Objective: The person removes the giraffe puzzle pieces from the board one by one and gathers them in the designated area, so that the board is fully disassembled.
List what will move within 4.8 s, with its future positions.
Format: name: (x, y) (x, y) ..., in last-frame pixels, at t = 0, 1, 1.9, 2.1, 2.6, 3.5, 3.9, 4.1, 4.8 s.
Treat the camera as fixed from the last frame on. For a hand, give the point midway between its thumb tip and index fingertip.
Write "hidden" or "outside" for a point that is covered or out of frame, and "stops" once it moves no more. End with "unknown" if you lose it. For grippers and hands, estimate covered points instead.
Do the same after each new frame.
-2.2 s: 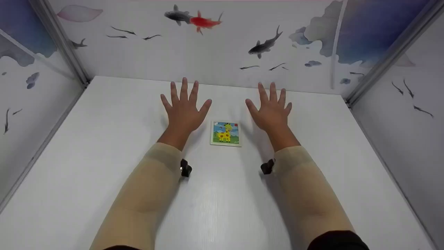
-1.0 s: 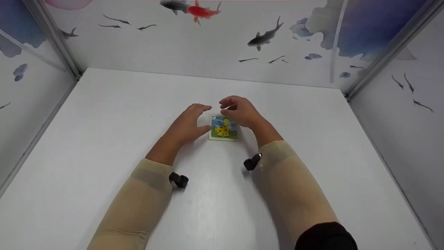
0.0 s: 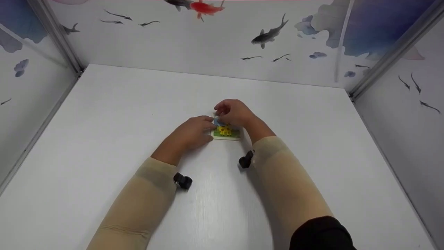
blue sky corner puzzle piece with white patch: (217, 120) (216, 120) (218, 119) (221, 117) (249, 112) (253, 118) stops
right hand: (220, 116) (218, 119) (222, 112) (227, 109) (256, 106) (261, 112) (258, 109) (245, 109) (225, 121)

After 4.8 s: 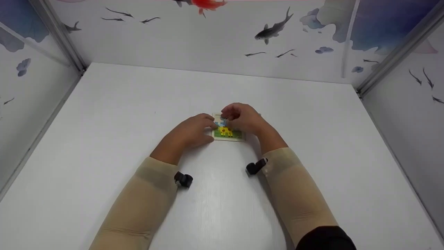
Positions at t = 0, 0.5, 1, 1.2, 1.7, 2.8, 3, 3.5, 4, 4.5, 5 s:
giraffe head puzzle piece: (229, 119) (229, 119) (229, 119) (227, 120) (227, 120) (227, 118) (231, 114) (267, 109) (270, 117) stops
right hand: (228, 119) (227, 121) (226, 121) (228, 122) (227, 123) (234, 115) (239, 110) (273, 103) (276, 111) (274, 110) (248, 109)

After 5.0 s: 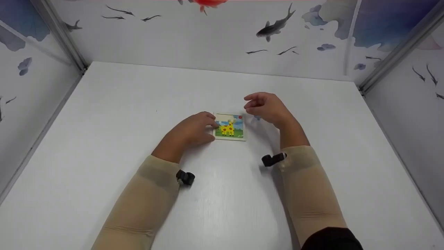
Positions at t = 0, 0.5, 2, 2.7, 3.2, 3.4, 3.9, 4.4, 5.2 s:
blue corner puzzle piece with red mark: (238, 119) (238, 119) (236, 119) (245, 110) (280, 109) (284, 114) (287, 117) stops
right hand: (249, 107) (239, 119) (237, 121) (250, 107) (284, 104) (289, 107) (292, 110) (290, 110) (234, 112)

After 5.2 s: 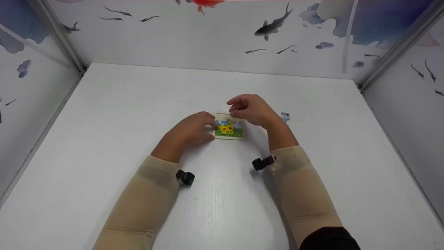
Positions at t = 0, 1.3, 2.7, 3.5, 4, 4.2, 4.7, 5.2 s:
blue and green puzzle piece with yellow corner: (221, 125) (220, 125) (220, 124) (224, 121) (254, 115) (260, 120) (260, 124) (259, 125)
right hand: (233, 111) (224, 125) (224, 123) (229, 118) (258, 114) (264, 118) (266, 121) (255, 117)

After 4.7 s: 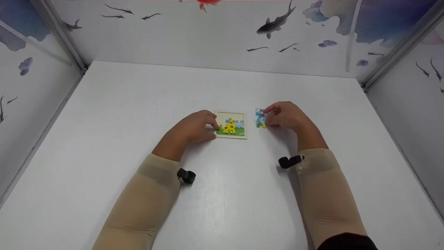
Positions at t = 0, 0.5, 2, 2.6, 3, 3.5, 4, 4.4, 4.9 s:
yellow giraffe body puzzle piece: (230, 124) (230, 124) (230, 125) (231, 123) (231, 123) (233, 122) (254, 116) (273, 121) (274, 125)
right hand: (268, 119) (257, 116) (232, 126) (232, 124) (233, 125) (234, 123) (256, 118) (275, 121) (277, 125)

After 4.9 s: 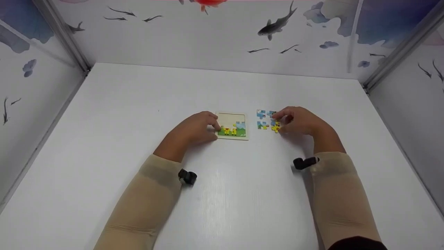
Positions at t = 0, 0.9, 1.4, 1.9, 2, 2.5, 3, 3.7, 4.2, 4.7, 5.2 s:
light blue and green edge puzzle piece: (240, 126) (240, 126) (240, 126) (239, 126) (240, 125) (240, 126) (240, 126) (259, 118) (288, 124) (289, 128) (289, 128)
right hand: (278, 126) (244, 123) (241, 128) (242, 127) (242, 127) (243, 129) (243, 126) (263, 115) (292, 122) (294, 124) (284, 116)

